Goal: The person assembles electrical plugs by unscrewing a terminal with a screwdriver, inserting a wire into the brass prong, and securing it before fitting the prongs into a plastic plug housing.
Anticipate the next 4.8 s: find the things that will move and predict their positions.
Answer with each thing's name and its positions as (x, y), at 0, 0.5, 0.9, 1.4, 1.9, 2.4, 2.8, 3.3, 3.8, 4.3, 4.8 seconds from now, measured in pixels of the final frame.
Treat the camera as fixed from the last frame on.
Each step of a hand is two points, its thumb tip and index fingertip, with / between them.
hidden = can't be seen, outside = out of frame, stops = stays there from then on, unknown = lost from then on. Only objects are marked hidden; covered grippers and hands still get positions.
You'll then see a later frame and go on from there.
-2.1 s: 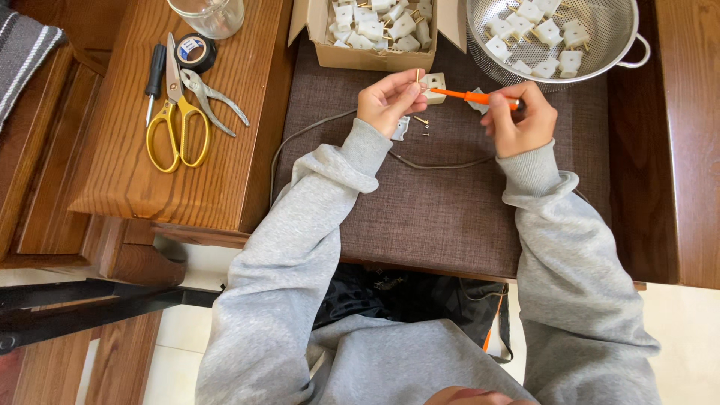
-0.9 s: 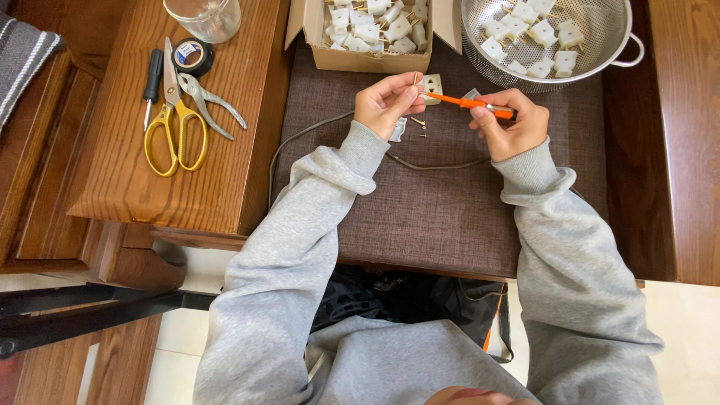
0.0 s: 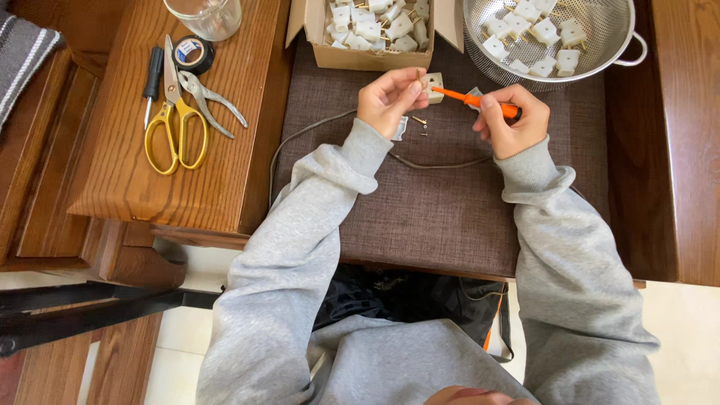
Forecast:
orange screwdriver: (472, 100) (482, 88) (474, 95) (474, 93) (480, 87) (496, 94) stops
white plastic plug housing half: (475, 96) (475, 96) (475, 96) (475, 96) (475, 96) (475, 96) (475, 96) (475, 96) (472, 97) (453, 118) (445, 118)
brass plug prong: (420, 78) (420, 82) (416, 80) (417, 80) (433, 97) (451, 114) (456, 105) (502, 80) (464, 114) (447, 129) hidden
left hand: (423, 88)/(425, 72) (422, 91)/(419, 77) (412, 82)/(415, 73) (413, 83)/(415, 76) (433, 96)/(432, 87) (449, 121)/(449, 110) (445, 117)/(452, 105) (408, 134)/(401, 127) (409, 127)/(407, 119) (419, 109)/(422, 106) (437, 126)/(445, 102)
right hand: (485, 94)/(483, 108) (489, 94)/(491, 90) (484, 99)/(484, 97) (485, 98)/(487, 96) (467, 111)/(469, 96) (458, 116)/(456, 113) (460, 108)/(460, 106) (503, 86)/(503, 86) (469, 117)/(475, 113) (453, 126)/(458, 124) (451, 116)/(452, 115)

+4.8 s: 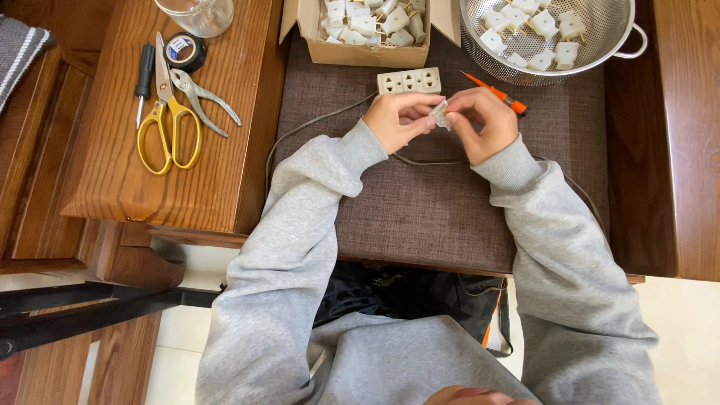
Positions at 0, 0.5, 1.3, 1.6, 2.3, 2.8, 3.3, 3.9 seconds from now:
white plastic plug housing half: (441, 115) (444, 118) (443, 126) (441, 124) (441, 128) (436, 105) (421, 84) (424, 89)
brass plug prong: hidden hidden hidden hidden hidden hidden (416, 115) (443, 108)
left hand: (434, 122)/(442, 98) (444, 131)/(446, 105) (438, 116)/(442, 105) (438, 113)/(442, 105) (439, 117)/(441, 111) (425, 97)/(430, 86) (410, 79)/(412, 72) (414, 88)/(415, 82)
right hand: (448, 112)/(449, 111) (449, 107)/(453, 107) (442, 118)/(448, 110) (444, 115)/(450, 100) (444, 120)/(444, 115) (454, 106)/(453, 100) (425, 118)/(416, 115) (454, 109)/(451, 110)

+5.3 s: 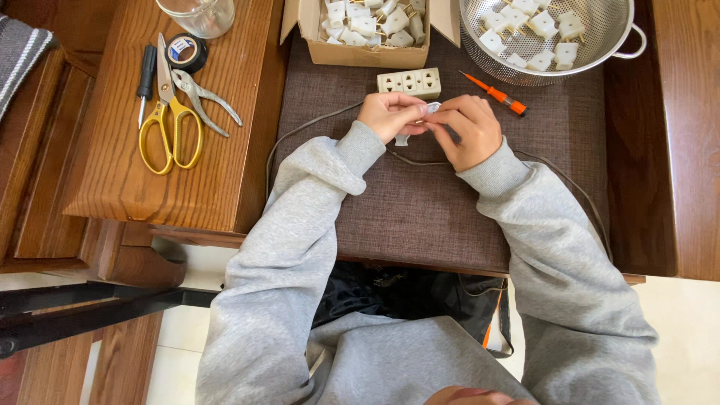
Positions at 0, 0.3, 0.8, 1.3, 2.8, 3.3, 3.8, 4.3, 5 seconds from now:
white plastic plug housing half: (431, 108) (434, 110) (428, 110) (426, 105) (418, 97) (425, 109) (425, 112) (434, 103) (431, 97)
white plastic plug housing half: (402, 139) (402, 139) (402, 139) (402, 139) (452, 106) (430, 109) (429, 112) (437, 103) (433, 97)
brass plug prong: (414, 124) (416, 121) hidden hidden (402, 106) (412, 120) (413, 116) (408, 104) (401, 86)
left hand: (426, 109)/(426, 104) (428, 107)/(430, 104) (428, 108)/(432, 104) (424, 102)/(428, 95) (411, 90)/(412, 86) (418, 102)/(424, 96) (416, 97)/(423, 98) (436, 107)/(443, 87) (430, 95)/(432, 80)
right hand: (430, 121)/(431, 122) (430, 119)/(429, 121) (429, 122)/(429, 123) (425, 116)/(428, 116) (449, 113)/(455, 101) (427, 117)/(428, 107) (427, 118)/(427, 111) (437, 110)/(450, 85) (439, 108)/(437, 96)

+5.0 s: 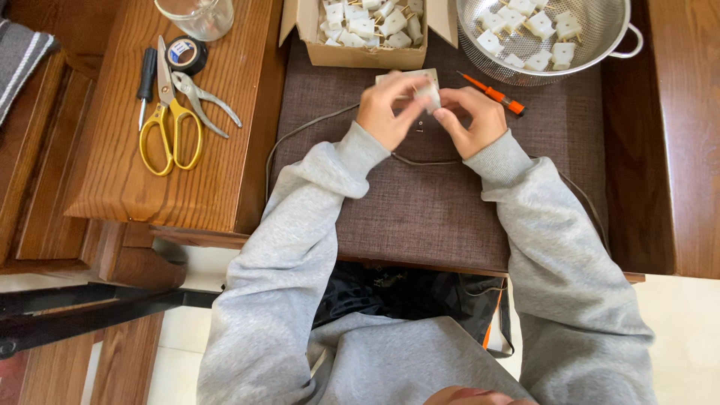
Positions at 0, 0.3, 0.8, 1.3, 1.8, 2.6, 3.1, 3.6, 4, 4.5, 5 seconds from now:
white plastic plug housing half: (429, 98) (415, 88) (427, 105) (431, 112) (430, 115) (432, 100) (417, 85) (429, 102) stops
white plastic plug housing half: (431, 98) (418, 89) (429, 106) (432, 113) (432, 116) (433, 99) (417, 84) (430, 102) stops
brass plug prong: (399, 87) (396, 79) (410, 96) (417, 103) (418, 98) (442, 83) (425, 64) (442, 85) stops
brass plug prong: hidden (406, 69) (419, 86) (426, 94) (431, 93) (447, 90) stops
small metal screw: (420, 129) (420, 129) (420, 129) (420, 129) hidden hidden (420, 132) (433, 113) stops
left hand: (428, 97)/(430, 82) (411, 85)/(413, 73) (427, 100)/(421, 90) (432, 110)/(427, 96) (431, 106)/(431, 86) (431, 110)/(435, 94) (412, 85)/(417, 82) (426, 106)/(425, 99) stops
right hand: (437, 109)/(434, 97) (424, 123)/(417, 122) (436, 107)/(437, 108) (433, 108)/(441, 104) (434, 113)/(437, 93) (439, 108)/(444, 97) (422, 130)/(422, 129) (432, 110)/(437, 109) stops

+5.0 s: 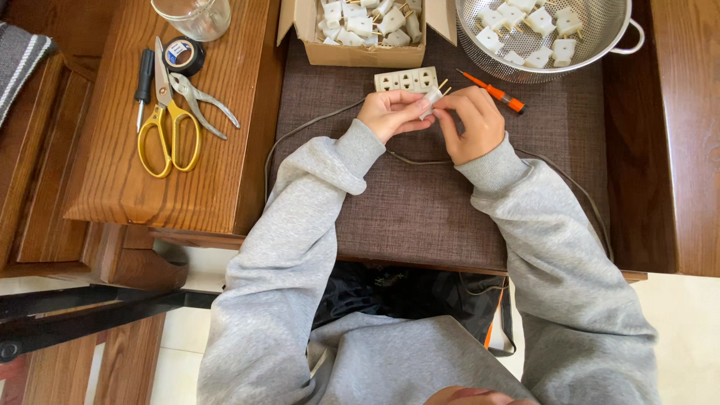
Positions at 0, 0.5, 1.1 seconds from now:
orange screwdriver: (493, 91) (493, 91) (478, 87)
white plastic plug housing half: (430, 101) (431, 102) (401, 69)
white plastic plug housing half: (431, 101) (432, 101) (401, 69)
brass plug prong: (443, 83) (444, 86) (402, 45)
brass plug prong: (447, 90) (447, 92) (414, 49)
small metal screw: (434, 109) (435, 108) (401, 69)
left hand: (429, 103)/(429, 99) (430, 104)/(428, 100) (394, 71)/(400, 65)
right hand: (437, 106)/(436, 106) (436, 104)/(439, 104) (496, 99)/(502, 99)

